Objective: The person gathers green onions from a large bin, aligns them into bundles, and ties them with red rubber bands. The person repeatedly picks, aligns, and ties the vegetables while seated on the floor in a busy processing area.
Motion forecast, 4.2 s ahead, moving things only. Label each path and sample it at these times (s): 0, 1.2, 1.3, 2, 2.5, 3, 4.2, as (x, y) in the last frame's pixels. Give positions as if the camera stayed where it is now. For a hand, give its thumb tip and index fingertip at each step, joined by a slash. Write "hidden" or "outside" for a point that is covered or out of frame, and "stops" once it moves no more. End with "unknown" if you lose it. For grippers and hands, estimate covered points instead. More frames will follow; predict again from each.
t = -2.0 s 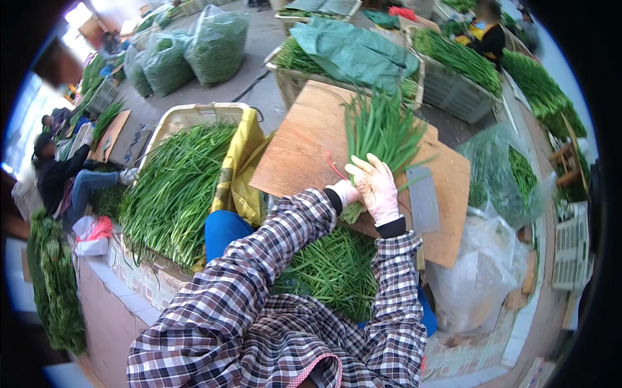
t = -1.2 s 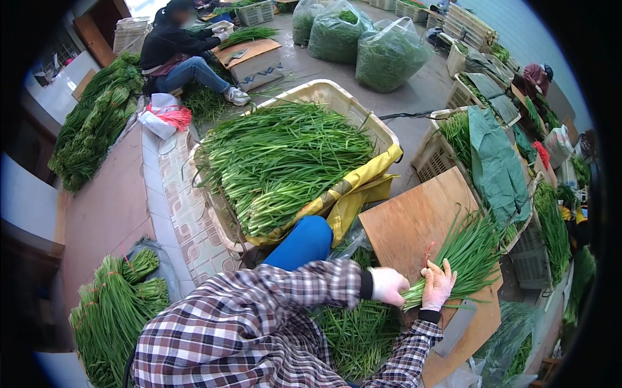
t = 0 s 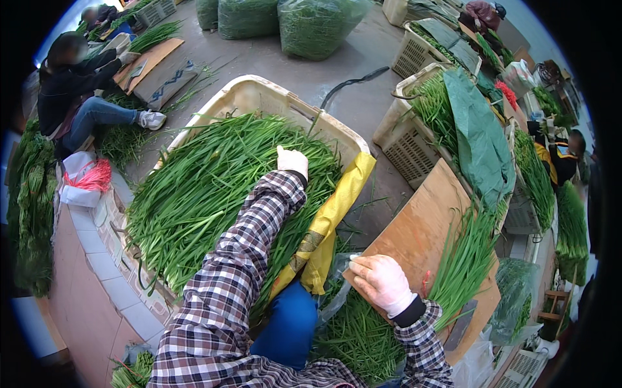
thick bunch of untrimmed green onions: hidden hidden hidden (288, 212) (290, 212) (291, 213) (275, 224)
left hand: (301, 175)/(295, 161) (307, 191)/(303, 165) (311, 186)/(305, 158) (320, 141)/(312, 132) (329, 143)/(327, 142) (323, 133)/(322, 134) (331, 127)/(344, 159)
right hand: (358, 282)/(355, 267) (322, 153)/(327, 155) (323, 154)/(327, 155) (328, 162)/(336, 151) (328, 160)/(330, 149) (326, 159)/(338, 150) (330, 160)/(317, 156)

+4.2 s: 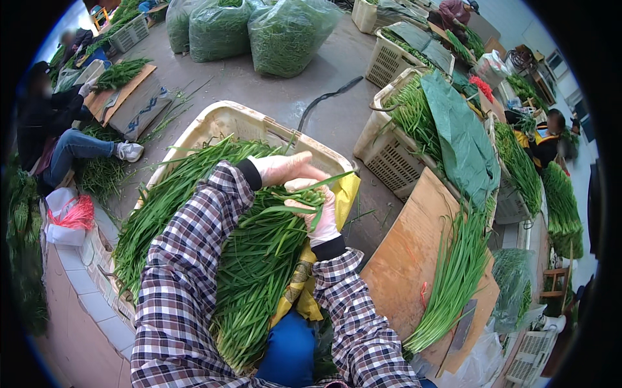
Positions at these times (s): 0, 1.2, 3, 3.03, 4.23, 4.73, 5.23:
thick bunch of untrimmed green onions: (264, 257) (268, 252) outside outside (415, 292) (455, 286) (370, 294)
left hand: (311, 151)/(327, 181) (278, 219)/(277, 215) outside outside (447, 368)/(452, 354) (453, 302)/(466, 280) (392, 226)/(399, 228)
right hand: (313, 186)/(299, 183) (302, 224)/(316, 199) outside outside (354, 360)/(349, 352) (369, 357)/(366, 350) (396, 337)/(407, 319)

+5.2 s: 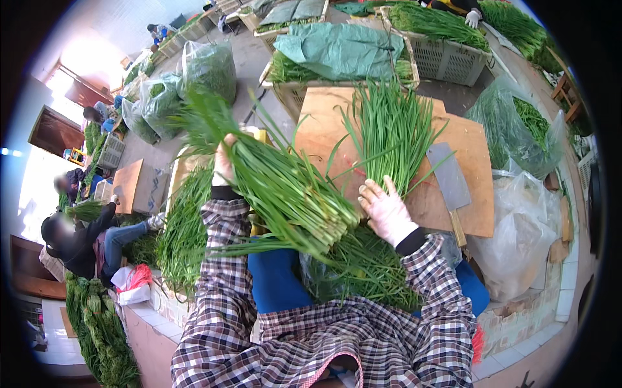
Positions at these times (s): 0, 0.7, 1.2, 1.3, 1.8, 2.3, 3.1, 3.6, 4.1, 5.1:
thick bunch of untrimmed green onions: (274, 182) (298, 201) (301, 198) (302, 200) (308, 199) (315, 197) (311, 195) stops
left hand: (234, 135)/(247, 133) (276, 160)/(282, 159) (279, 155)/(286, 156) stops
right hand: (370, 221)/(365, 198) (340, 224)/(351, 208) (341, 230)/(351, 220) (333, 231)/(353, 207) (351, 232)/(359, 203) (359, 254)/(365, 264) (334, 249)/(331, 245) (348, 260)/(352, 239) (374, 280)/(379, 278) (339, 247)/(334, 240)

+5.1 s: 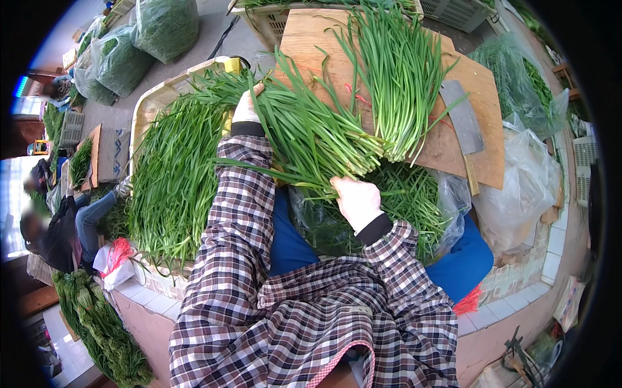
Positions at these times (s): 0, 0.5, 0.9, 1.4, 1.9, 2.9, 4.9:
right hand: (340, 189)/(333, 181) (339, 190)/(342, 188) (341, 179)/(345, 168) (346, 191)/(349, 192) (337, 184)/(332, 166) (343, 185)/(342, 176) (380, 215)/(377, 214)

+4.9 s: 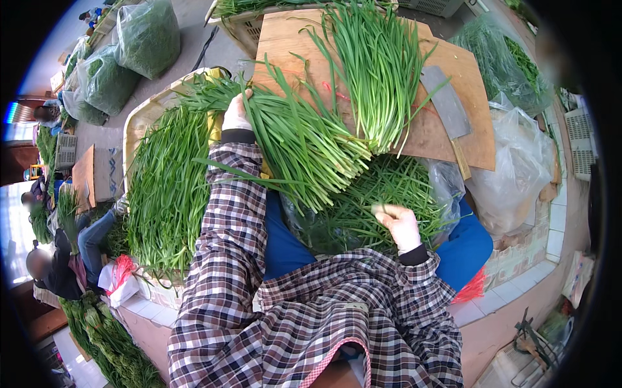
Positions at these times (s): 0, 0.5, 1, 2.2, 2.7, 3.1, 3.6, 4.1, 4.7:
thick bunch of untrimmed green onions: (289, 141) (244, 136) (259, 144) (285, 139) (281, 141) (277, 134) (272, 137) (273, 137) (266, 133)
left hand: (246, 92)/(254, 94) (209, 98)/(223, 95) (218, 106)/(218, 97) (249, 92)/(256, 94) (248, 91)/(255, 93) (253, 85)/(261, 84) (248, 88)/(256, 88) (245, 85)/(256, 86) (236, 85)/(247, 84)
right hand: (374, 210)/(372, 209) (279, 161)/(286, 142) (338, 212)/(336, 202) (389, 217)/(391, 214) (380, 198)/(378, 197) (333, 156)/(341, 166) (354, 181)/(353, 173) (378, 209)/(382, 210) (350, 195)/(347, 189)

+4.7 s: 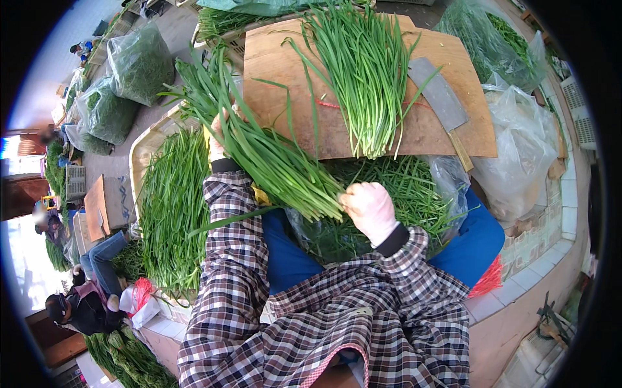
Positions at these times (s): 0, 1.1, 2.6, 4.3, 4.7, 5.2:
thick bunch of untrimmed green onions: (260, 150) (256, 152) (251, 163) (259, 158) (255, 158) (260, 161)
left hand: (224, 108)/(236, 105) (212, 117)/(221, 99) (193, 134)/(198, 104) (213, 112)/(221, 106) (213, 114)/(224, 101) (222, 113)/(236, 96)
right hand: (349, 202)/(345, 197) (336, 199)/(337, 193) (356, 198)/(354, 191) (348, 202)/(343, 180) (321, 194)/(320, 175) (388, 214)/(383, 199)

